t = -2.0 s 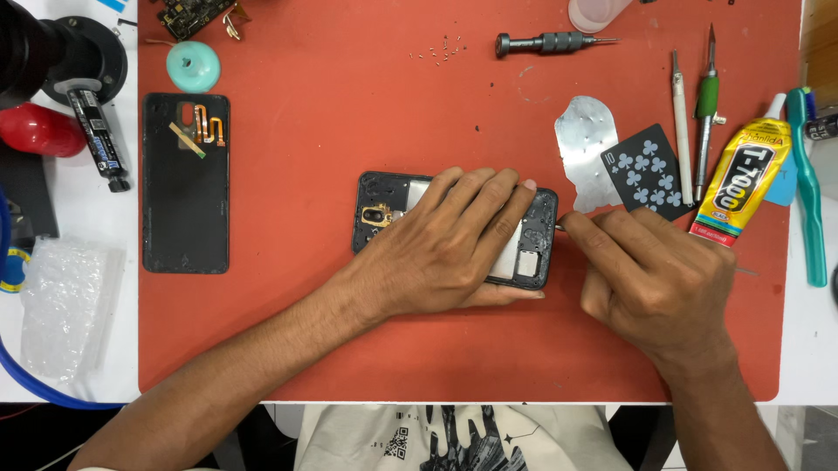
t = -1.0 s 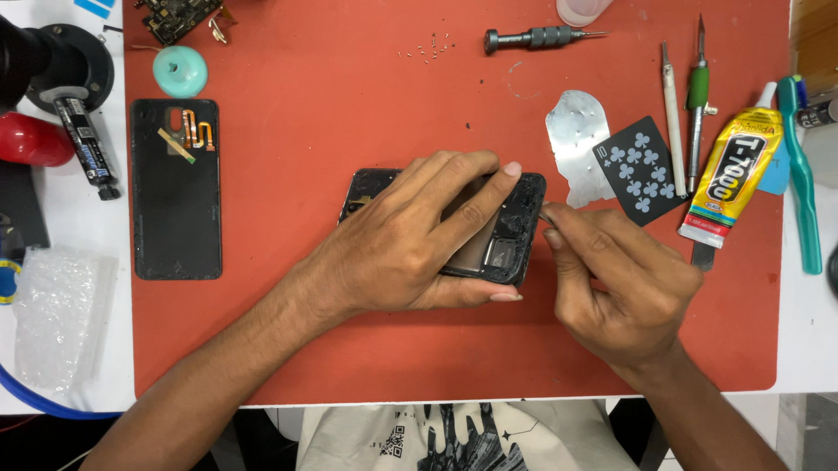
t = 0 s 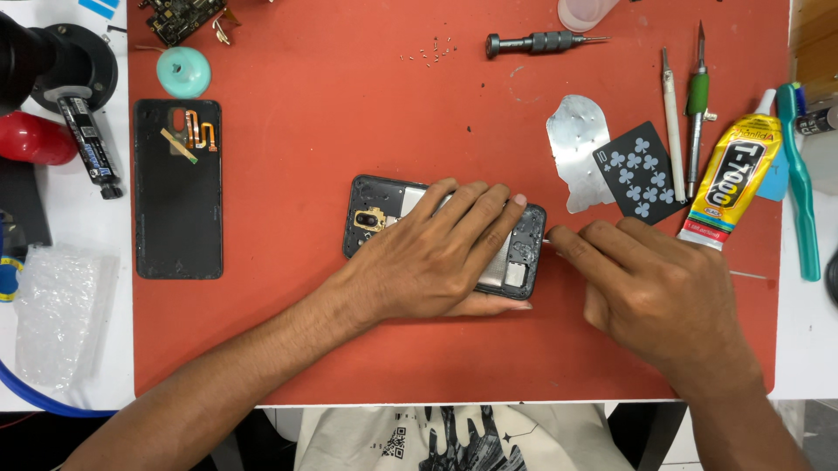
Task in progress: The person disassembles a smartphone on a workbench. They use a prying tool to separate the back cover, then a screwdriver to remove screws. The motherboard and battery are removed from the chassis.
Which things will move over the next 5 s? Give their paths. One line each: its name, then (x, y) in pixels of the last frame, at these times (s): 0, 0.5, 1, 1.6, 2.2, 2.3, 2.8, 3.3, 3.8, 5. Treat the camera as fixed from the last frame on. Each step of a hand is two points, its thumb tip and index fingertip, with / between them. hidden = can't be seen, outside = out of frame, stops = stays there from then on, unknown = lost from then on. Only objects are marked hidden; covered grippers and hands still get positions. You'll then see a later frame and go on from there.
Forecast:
smartphone body with battery and motherboard: (444, 237) (442, 242) (439, 253) (429, 257) (434, 250) (434, 249) (438, 249) (438, 244) stops
black phone midframe with metal plate: (444, 237) (442, 242) (439, 253) (429, 257) (434, 250) (434, 249) (438, 249) (438, 244) stops
metal tweezers: (648, 259) (622, 266) (618, 268) (638, 239) (599, 262) (598, 261) (588, 264) (574, 280) (592, 248) (598, 243)
left hand: (532, 310)/(517, 200) (530, 307)/(512, 194) (540, 339)/(507, 218) (512, 350)/(502, 227) (514, 330)/(519, 218) (521, 325)/(519, 216) (532, 311)/(520, 217) (531, 322)/(518, 211) (530, 314)/(510, 197) (530, 310)/(508, 201)
right hand: (615, 256)/(559, 235) (569, 239)/(557, 240) (577, 244)/(552, 256) (602, 226)/(604, 213) (545, 254)/(535, 238) (542, 253)/(532, 235) (527, 246)/(527, 239) (538, 234)/(528, 234) (553, 247)/(568, 226) (583, 220)/(565, 233)

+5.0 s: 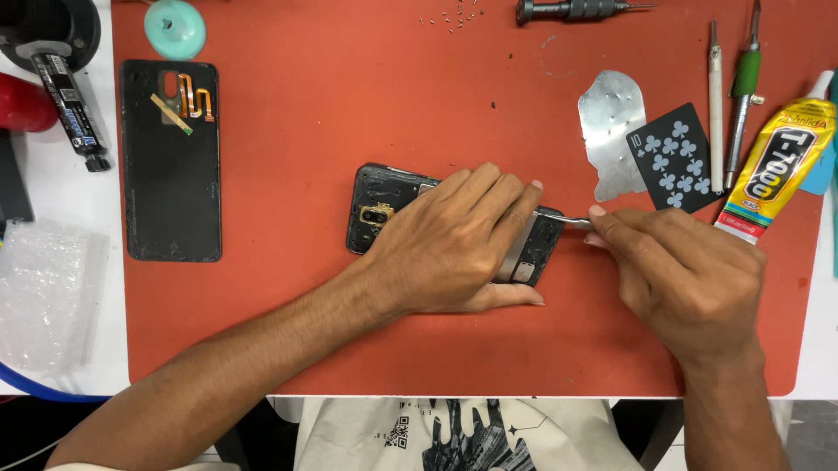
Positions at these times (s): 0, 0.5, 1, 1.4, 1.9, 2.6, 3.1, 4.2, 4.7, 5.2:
metal tweezers: (631, 234) (632, 250) (631, 254) (639, 260) (638, 273) (639, 259) (643, 243) (633, 277) (628, 235) (622, 192)
left hand: (552, 304)/(535, 186) (553, 302)/(533, 185) (556, 303)/(535, 188) (565, 290)/(529, 177) (574, 283)/(510, 209) (574, 280)/(511, 205) (578, 296)/(514, 178) (549, 240)/(560, 232) (535, 232)/(523, 247) (489, 121)/(477, 124)
right hand: (615, 209)/(594, 222) (584, 227)/(615, 240) (622, 222)/(599, 209) (596, 236)/(595, 250) (572, 258)/(606, 245) (616, 231)/(585, 228) (603, 221)/(606, 222) (570, 237)/(590, 272) (551, 246)/(594, 270) (585, 170)/(586, 134)

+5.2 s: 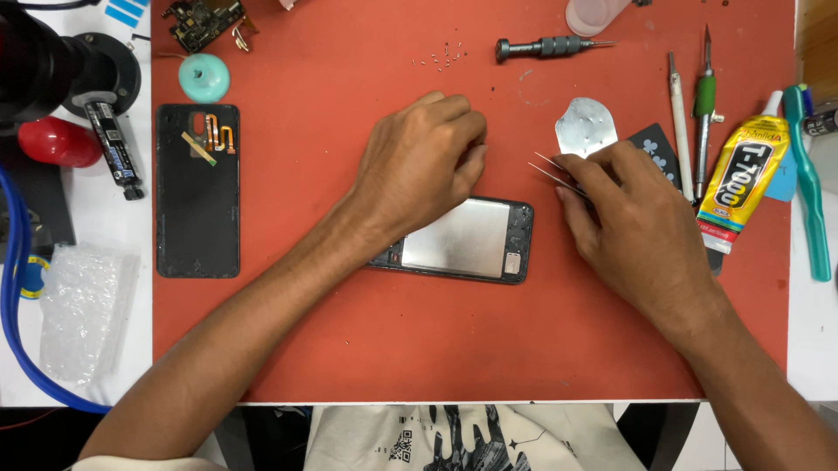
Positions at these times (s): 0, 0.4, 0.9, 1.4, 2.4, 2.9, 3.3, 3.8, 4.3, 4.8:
metal tweezers: (593, 201) (577, 185) stops
dark gray precision screwdriver: (549, 47) (549, 47) (564, 54) (595, 162) (568, 191) (586, 161) (595, 157) (591, 162) (574, 168) (554, 190)
left hand: (476, 145)/(465, 148) (497, 121)/(500, 127) (499, 228)/(495, 173) (497, 284)/(495, 199) (497, 288)/(491, 199) (498, 291)/(505, 198) (499, 281)/(488, 198) (500, 285)/(490, 204) stops
right hand: (564, 184)/(562, 153) (566, 80)/(553, 65) (565, 59)/(566, 35) (574, 170)/(651, 138) (529, 204)/(624, 189) (569, 165)/(647, 113) (570, 171)/(652, 115) (569, 172)/(651, 120) (553, 180)/(624, 133) (563, 194)/(590, 177)

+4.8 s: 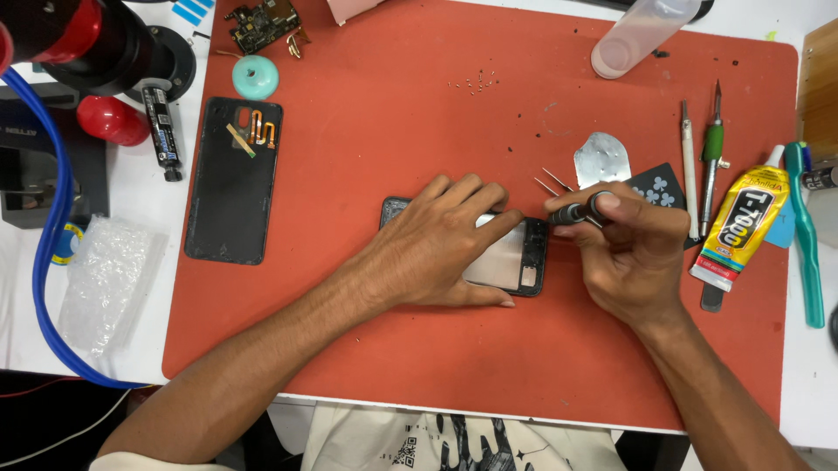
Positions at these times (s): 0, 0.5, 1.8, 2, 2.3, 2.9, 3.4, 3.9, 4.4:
left hand: (512, 302)/(512, 220) (510, 301)/(513, 218) (507, 304)/(515, 219) (496, 308)/(513, 219) (456, 198)/(483, 187) (461, 211)/(482, 189) (467, 233)/(480, 211) stops
right hand: (580, 219)/(610, 203) (569, 230)/(616, 202) (557, 216)/(614, 199) (558, 231)/(610, 194) (584, 216)/(617, 198) (557, 240)/(619, 194) (597, 214)/(627, 191) (574, 215)/(636, 210) (552, 243)/(633, 217)

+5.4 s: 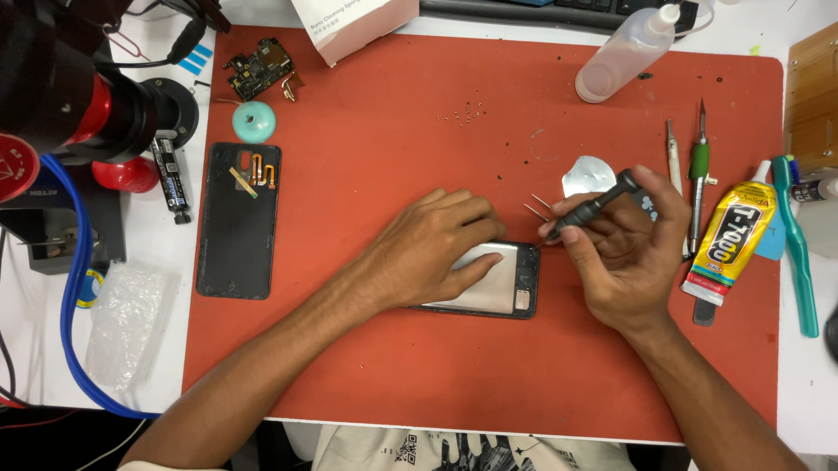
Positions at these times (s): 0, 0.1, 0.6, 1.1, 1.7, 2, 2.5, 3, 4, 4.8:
black phone midframe with metal plate: (457, 275) (457, 275) (457, 275) (457, 275) (457, 275) (457, 275) (461, 277) (461, 280) (461, 284) (466, 290)
dark gray precision screwdriver: (585, 212) (594, 207) (621, 197) (611, 199) (601, 199) (612, 206) (583, 224) (593, 207) stops
left hand: (498, 257)/(499, 241) (509, 258)/(509, 241) (519, 235)/(527, 246) (494, 219)/(518, 223) (455, 100)/(453, 112) (508, 270)/(497, 209) (521, 327)/(511, 243) (517, 340)/(524, 235) (523, 347)/(513, 253) (508, 284)/(509, 262)
right hand: (567, 230)/(628, 178) (575, 224)/(642, 171) (601, 213)/(674, 160) (592, 214)/(658, 164) (584, 213)/(638, 168) (605, 212)/(641, 150) (586, 218)/(584, 206) (534, 276)/(543, 250) (533, 282)/(539, 265) (523, 295)/(528, 270)

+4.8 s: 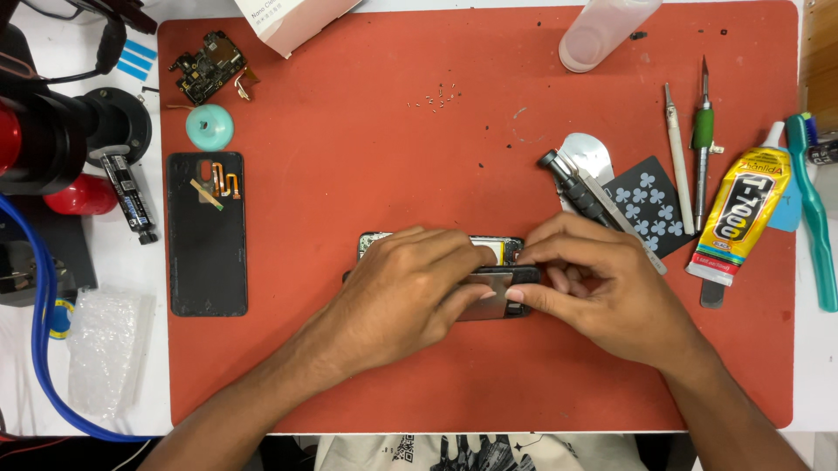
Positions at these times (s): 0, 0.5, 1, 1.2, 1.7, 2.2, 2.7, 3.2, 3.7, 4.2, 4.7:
black phone midframe with metal plate: (448, 293) (453, 313) (455, 311) (453, 306) (448, 293) (454, 291) (480, 241) (492, 179) (481, 170) (495, 229) (493, 236)
left hand: (490, 286)/(489, 262) (485, 309)/(500, 312) (486, 309)/(503, 309) (485, 301)/(501, 297) (432, 298)/(453, 262) (446, 289)/(467, 253) (428, 258)/(432, 197) (379, 186)/(372, 124) (436, 239)/(430, 137) (445, 237)/(450, 187) (447, 228)/(454, 202)
right hand: (509, 294)/(513, 267) (515, 331)/(518, 315) (526, 310)/(522, 307) (525, 299)/(517, 300) (531, 292)/(524, 287) (540, 275)/(523, 277) (585, 238)/(574, 219) (620, 209)/(588, 220) (533, 276)/(507, 267) (520, 277)/(565, 211) (515, 266)/(542, 252)

